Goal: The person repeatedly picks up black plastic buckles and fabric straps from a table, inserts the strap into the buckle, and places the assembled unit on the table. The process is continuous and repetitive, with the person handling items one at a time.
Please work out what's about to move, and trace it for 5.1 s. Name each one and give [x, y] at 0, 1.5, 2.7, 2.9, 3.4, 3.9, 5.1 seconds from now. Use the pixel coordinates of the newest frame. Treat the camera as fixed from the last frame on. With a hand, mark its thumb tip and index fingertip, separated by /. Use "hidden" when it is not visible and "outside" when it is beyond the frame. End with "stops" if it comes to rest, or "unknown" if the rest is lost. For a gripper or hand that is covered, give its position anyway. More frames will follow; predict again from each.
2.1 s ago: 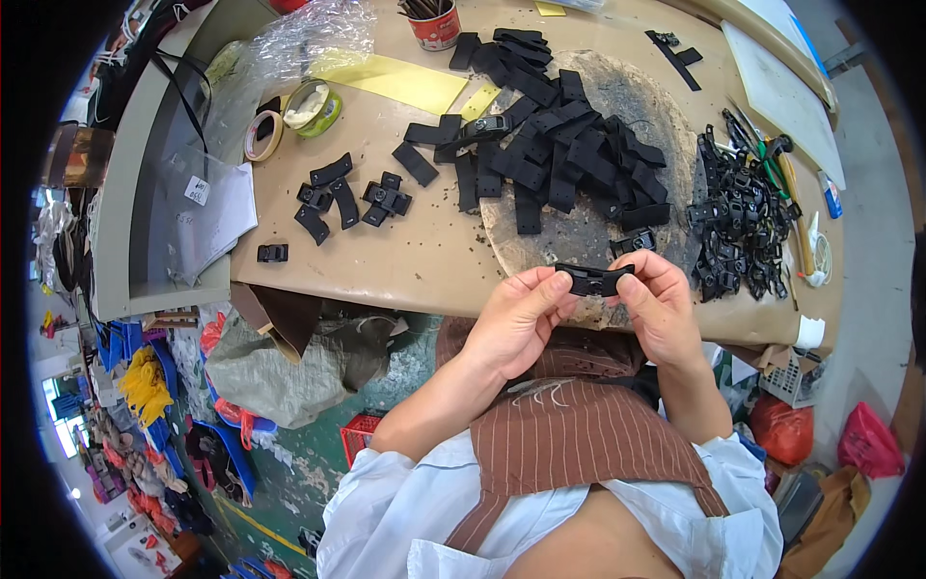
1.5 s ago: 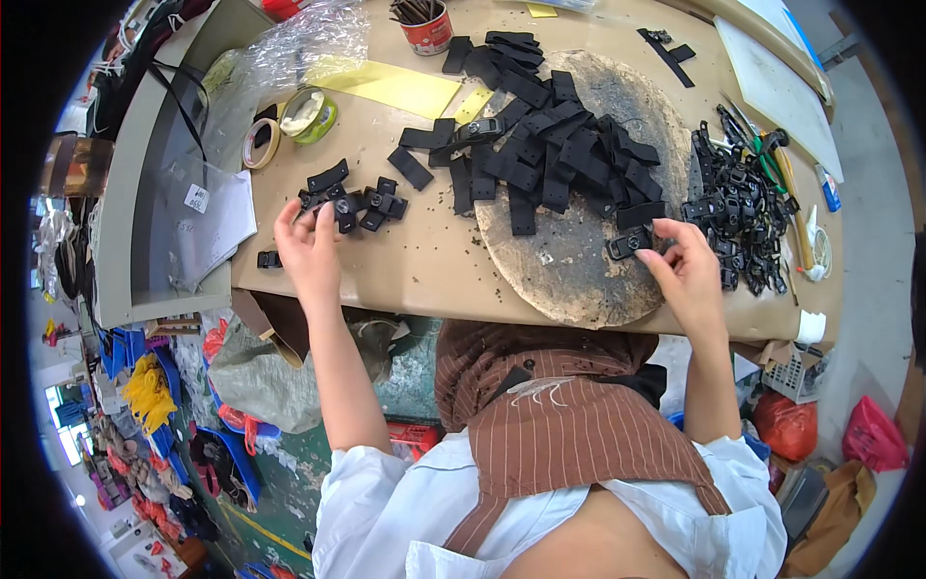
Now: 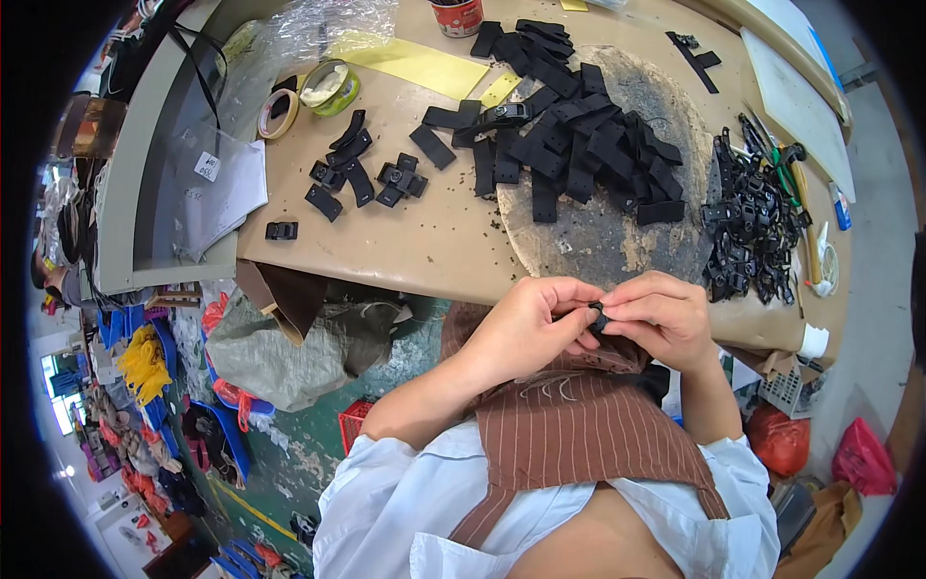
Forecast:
black plastic buckle: [598, 318] [591, 330] [620, 320] [629, 316] [631, 313] [628, 309] [615, 289]
black fabric strap: [483, 168] [483, 168] [613, 257] [610, 268] [614, 270] [623, 290] [615, 281]
left hand: [595, 311]/[605, 298] [582, 297]/[584, 292] [610, 267]/[609, 246] [604, 276]/[611, 251] [603, 283]/[610, 267] [611, 304]/[627, 281] [593, 297]/[588, 270]
right hand: [611, 331]/[613, 311] [621, 331]/[625, 319] [647, 333]/[660, 308] [655, 324]/[670, 305] [653, 323]/[666, 302] [638, 313]/[646, 295] [645, 289]/[644, 274]

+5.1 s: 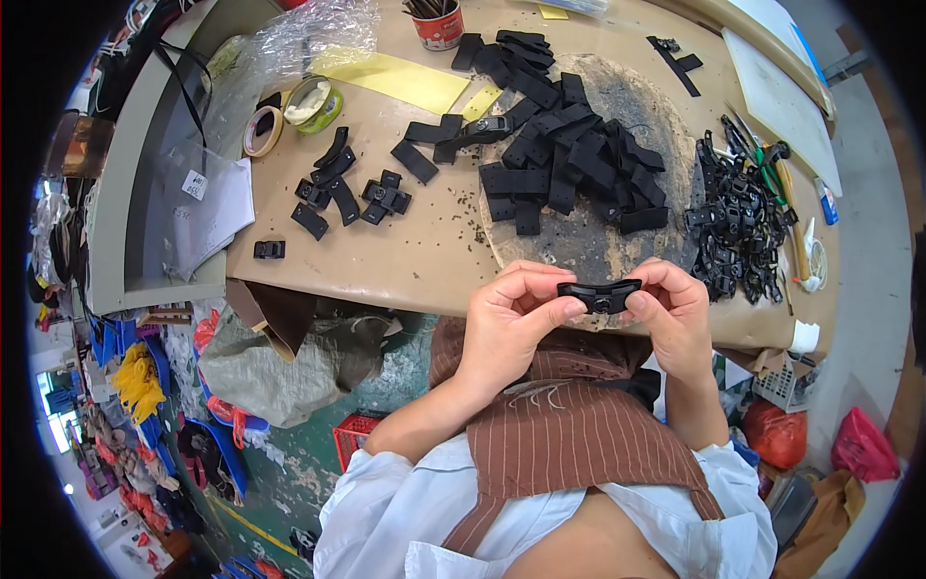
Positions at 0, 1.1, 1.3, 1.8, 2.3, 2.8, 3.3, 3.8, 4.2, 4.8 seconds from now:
black plastic buckle: [599, 300] [471, 223] hidden hidden hidden hidden hidden hidden hidden hidden
black fabric strap: [599, 291] [472, 220] [441, 189] [381, 130] stops
black plastic buckle: hidden hidden hidden [588, 290] [570, 297] [590, 360] [607, 309] [612, 304] [618, 318] [613, 313]
black fabric strap: hidden hidden hidden hidden hidden hidden hidden [589, 246] [600, 265] [618, 295]
left hand: [577, 308]/[572, 282] [437, 226]/[429, 210] [348, 189]/[313, 176] [584, 296]/[594, 295] [565, 308]/[564, 283] [574, 359]/[578, 346] [467, 147]/[464, 123] [572, 253]/[576, 234] [584, 279]/[591, 255] [590, 317]/[607, 286]
right hand: [629, 298]/[628, 283] [681, 241]/[690, 219] [718, 213]/[723, 200] [602, 309]/[596, 284] [568, 342]/[585, 333] [599, 377]/[592, 354] [631, 340]/[639, 311] [630, 327]/[652, 303] [634, 341]/[655, 320] [625, 321]/[635, 299]

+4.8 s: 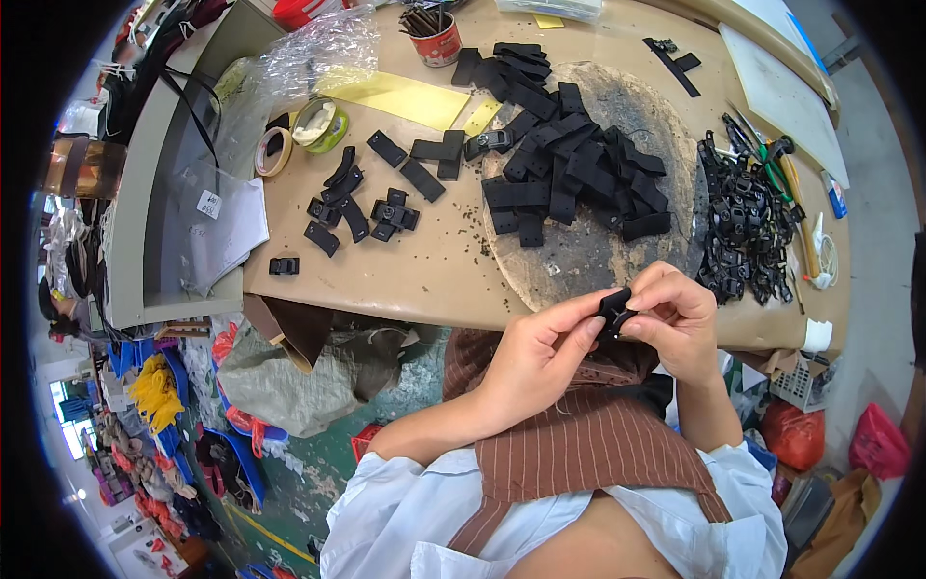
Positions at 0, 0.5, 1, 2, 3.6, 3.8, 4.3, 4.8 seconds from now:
black plastic buckle: [613, 321] [613, 330] [607, 305] [567, 302] hidden hidden hidden hidden
black fabric strap: [613, 304] [616, 316] [607, 296] [566, 297] [338, 168] stops
left hand: [592, 325]/[608, 295] [602, 345]/[608, 307] [580, 316]/[579, 286] [530, 295]/[527, 272] [593, 330]/[598, 320] [583, 319]/[585, 299] [583, 353]/[591, 340] [574, 327]/[581, 312]
right hand: [625, 329]/[634, 307] [619, 319]/[620, 284] [633, 307]/[636, 287] [611, 307]/[609, 285] [606, 358]/[601, 324] [595, 342]/[601, 322] [604, 367]/[592, 323] [610, 351]/[612, 336]

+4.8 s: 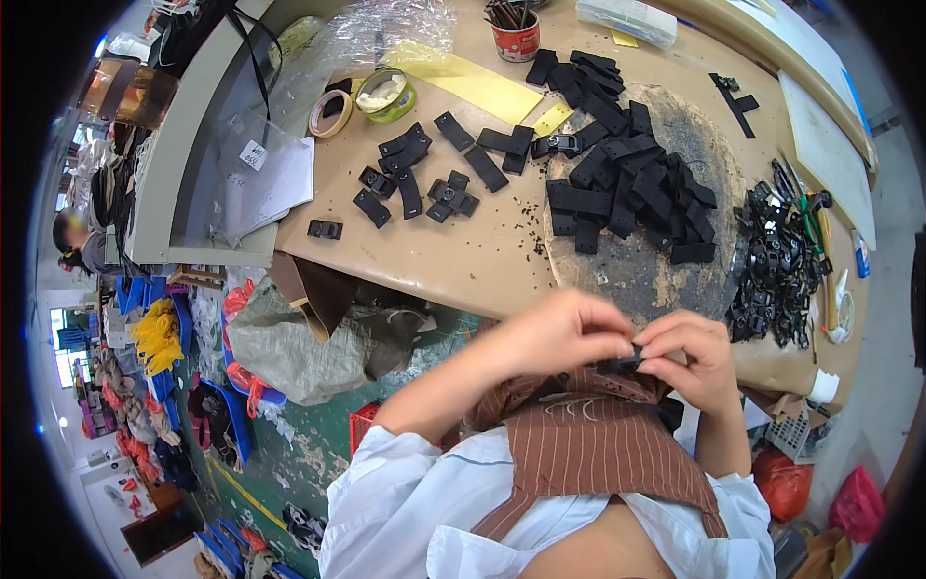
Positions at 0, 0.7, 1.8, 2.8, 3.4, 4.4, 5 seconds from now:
black plastic buckle: [632, 356] [650, 374] [652, 340] [646, 314] [638, 319] hidden hidden
black fabric strap: [495, 140] [617, 263] [657, 323] [651, 305] [642, 312] [396, 189] [396, 189]
black plastic buckle: hidden hidden hidden hidden hidden [770, 250] [646, 323]
left hand: [616, 337]/[623, 323] [609, 250]/[620, 244] [634, 336]/[651, 309] [623, 315]/[622, 293] [615, 319]/[617, 306] [598, 276]/[598, 242] [643, 323]/[657, 307]
right hand: [646, 365]/[652, 350] [666, 388]/[685, 364] [658, 345]/[669, 329] [671, 316]/[672, 303] [661, 319]/[664, 311] [760, 269]/[767, 259] [656, 344]/[661, 307]

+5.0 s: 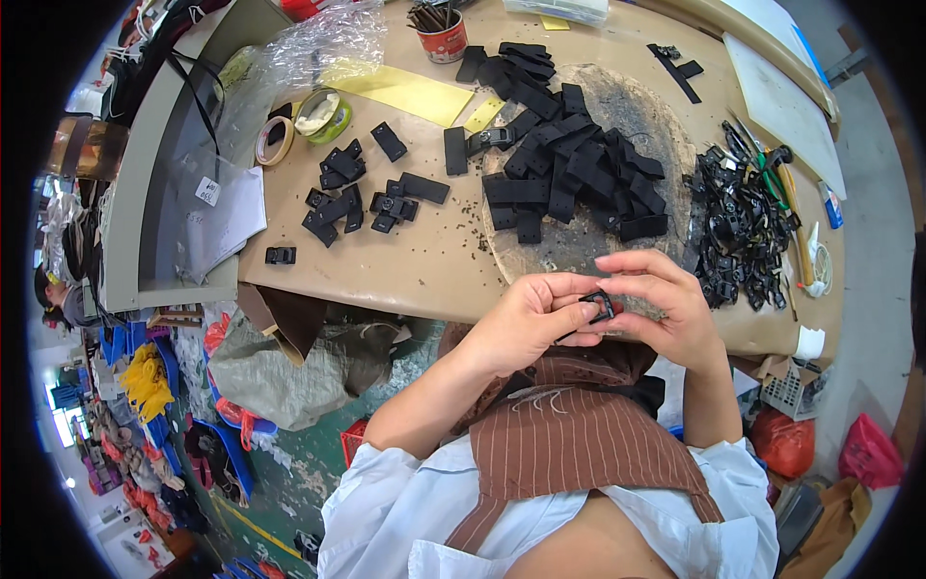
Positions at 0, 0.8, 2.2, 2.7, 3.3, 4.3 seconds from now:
black plastic buckle: [598, 305] [586, 290] [611, 314] stops
black fabric strap: [456, 151] [456, 151] [449, 136] [577, 262] [608, 281] [604, 302]
left hand: [595, 306]/[610, 288] [576, 293]/[584, 283] [474, 152]/[469, 150] [573, 280]/[580, 263] [585, 301]/[595, 280] [585, 324]/[600, 301]
right hand: [612, 326]/[609, 288] [588, 338]/[603, 320] [633, 327]/[643, 300] [624, 343]/[640, 322] [627, 325]/[635, 306] [615, 324]/[622, 303]

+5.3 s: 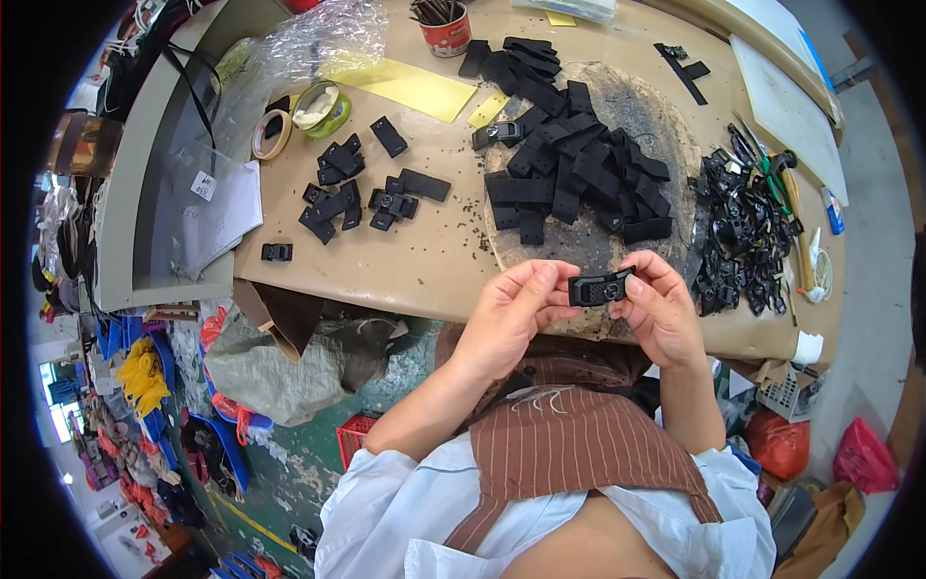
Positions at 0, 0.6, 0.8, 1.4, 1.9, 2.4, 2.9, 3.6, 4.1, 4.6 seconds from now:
black plastic buckle: [599, 289] [615, 308] [606, 311] [392, 208] [368, 210] [368, 210] [368, 210] [368, 210] [368, 210] hidden
black fabric strap: [600, 287] [616, 300] [607, 305] [391, 208] [370, 216] [370, 216] [370, 216] [370, 216] [370, 216] hidden
black plastic buckle: hidden hidden hidden hidden [736, 241] [597, 307] [594, 335] [580, 308] [591, 353] [616, 338]
left hand: [566, 289]/[570, 270] [583, 311]/[588, 292] [575, 315]/[581, 296] [367, 198]/[358, 188] [565, 281]/[561, 247] [589, 306]/[603, 287] [586, 327]/[602, 315] [579, 311]/[585, 297] [574, 351]/[579, 343] [450, 216]/[463, 190]
right hand: [634, 279]/[624, 265] [641, 303]/[639, 290] [630, 303]/[628, 289] [720, 235]/[735, 220] [725, 236]/[733, 227] [617, 321]/[615, 281] [607, 353]/[601, 318] [594, 331]/[599, 297] [601, 368]/[593, 341] [641, 347]/[645, 323]

